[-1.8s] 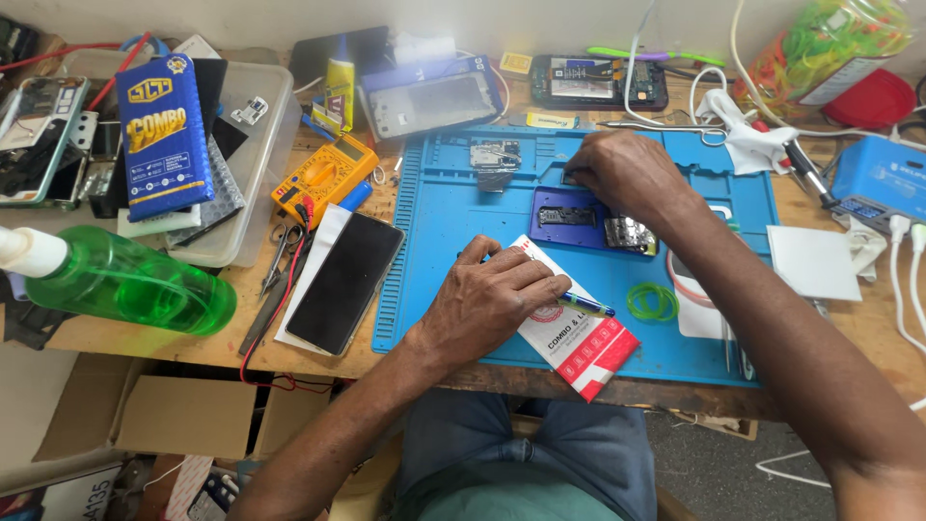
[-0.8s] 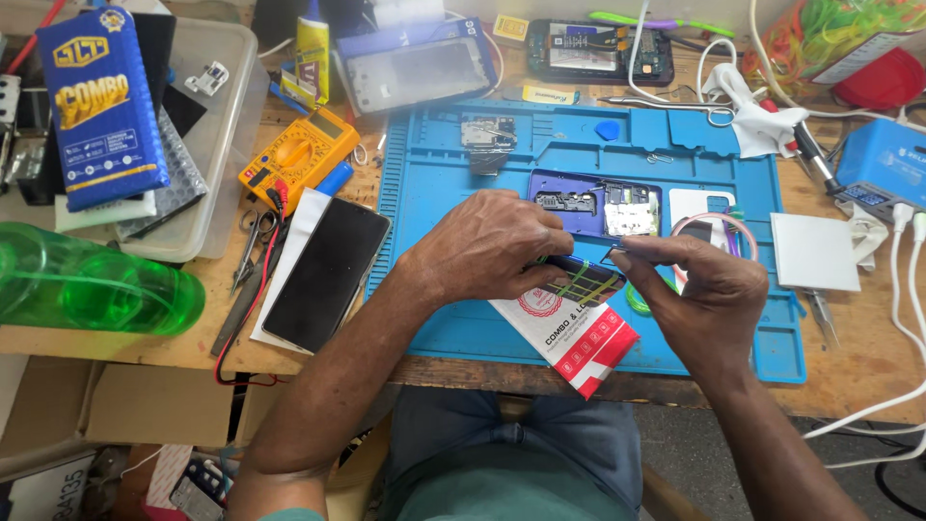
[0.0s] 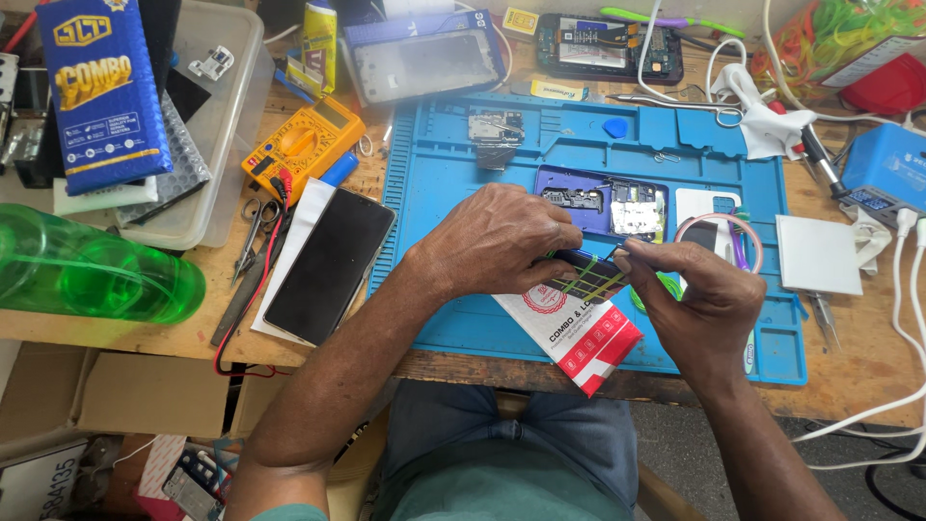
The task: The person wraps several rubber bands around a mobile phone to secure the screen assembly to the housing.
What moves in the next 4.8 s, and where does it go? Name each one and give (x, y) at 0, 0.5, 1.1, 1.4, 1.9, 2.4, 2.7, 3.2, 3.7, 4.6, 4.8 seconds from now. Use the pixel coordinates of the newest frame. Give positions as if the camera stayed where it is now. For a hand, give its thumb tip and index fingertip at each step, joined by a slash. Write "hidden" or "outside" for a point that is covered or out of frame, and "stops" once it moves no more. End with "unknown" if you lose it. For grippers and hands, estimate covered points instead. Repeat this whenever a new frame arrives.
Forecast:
phone wrapped in rubber bands: (573, 268) (572, 268) (569, 270) (571, 269) (567, 269) (570, 271) (571, 274) (571, 278) (574, 285) (557, 292) (559, 294)
left hand: (568, 278)/(564, 252) (566, 275)/(560, 253) (564, 274)/(558, 253) (563, 275)/(556, 254) (562, 273)/(555, 255) (559, 274)/(555, 258) (560, 279)/(552, 265) (560, 297)/(552, 274) (564, 301)/(550, 274) (543, 300)/(572, 281) (546, 302)/(575, 281)
right hand: (623, 265)/(631, 246) (612, 288)/(617, 262) (610, 288)/(615, 260) (618, 282)/(619, 254) (615, 271)/(621, 270) (617, 265)/(610, 263) (610, 274)/(612, 280) (619, 317)/(625, 285) (618, 318)/(626, 293) (578, 346)/(594, 327) (577, 346)/(594, 329)

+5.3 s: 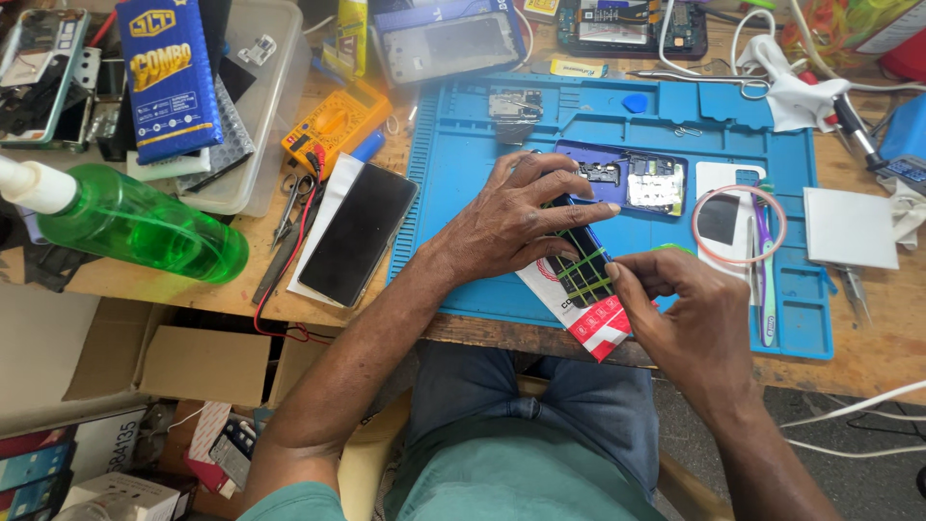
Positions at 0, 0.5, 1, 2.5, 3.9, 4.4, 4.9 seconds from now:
small SIM card tray: hidden hidden hidden (591, 214) (624, 99) stops
left hand: (567, 260)/(616, 216) (574, 256)/(606, 214) (580, 261)/(604, 225) (586, 235)/(579, 209) (438, 255)/(428, 231) (435, 333)/(429, 324) (477, 279)/(468, 252)
right hand: (616, 271)/(620, 267) (623, 259)/(627, 254) (629, 244)/(641, 243) (615, 208)/(607, 197) (711, 302)/(724, 281) (677, 290)/(691, 263) (678, 290)/(706, 238)

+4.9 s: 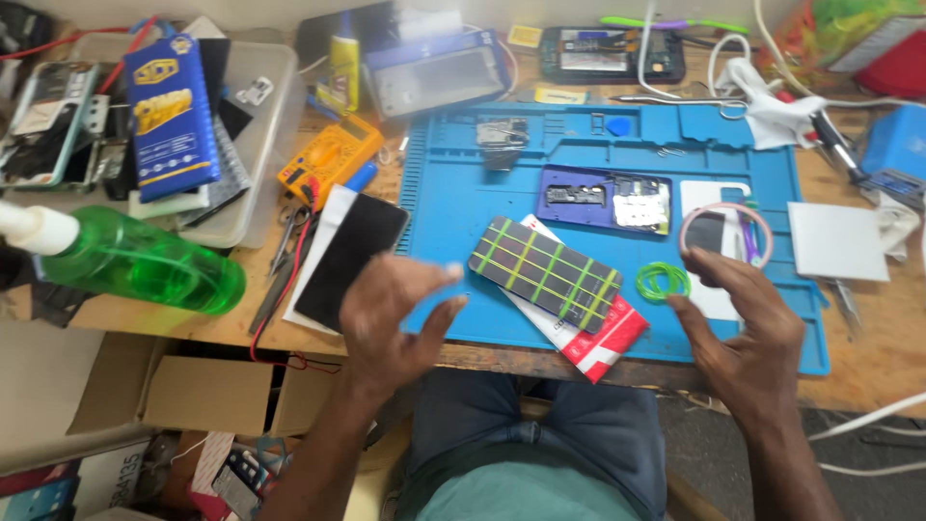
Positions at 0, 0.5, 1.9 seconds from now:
phone wrapped in rubber bands: (546, 274) (557, 274) (575, 270)
red and white packet: (579, 321) (594, 315) (601, 305)
bunch of green rubber bands: (661, 282) (661, 282) (785, 169)
left hand: (469, 292)/(458, 266) (509, 304)/(553, 218) (540, 314)/(568, 220)
right hand: (672, 300)/(695, 248) (591, 365)/(650, 260) (810, 172)/(829, 125)

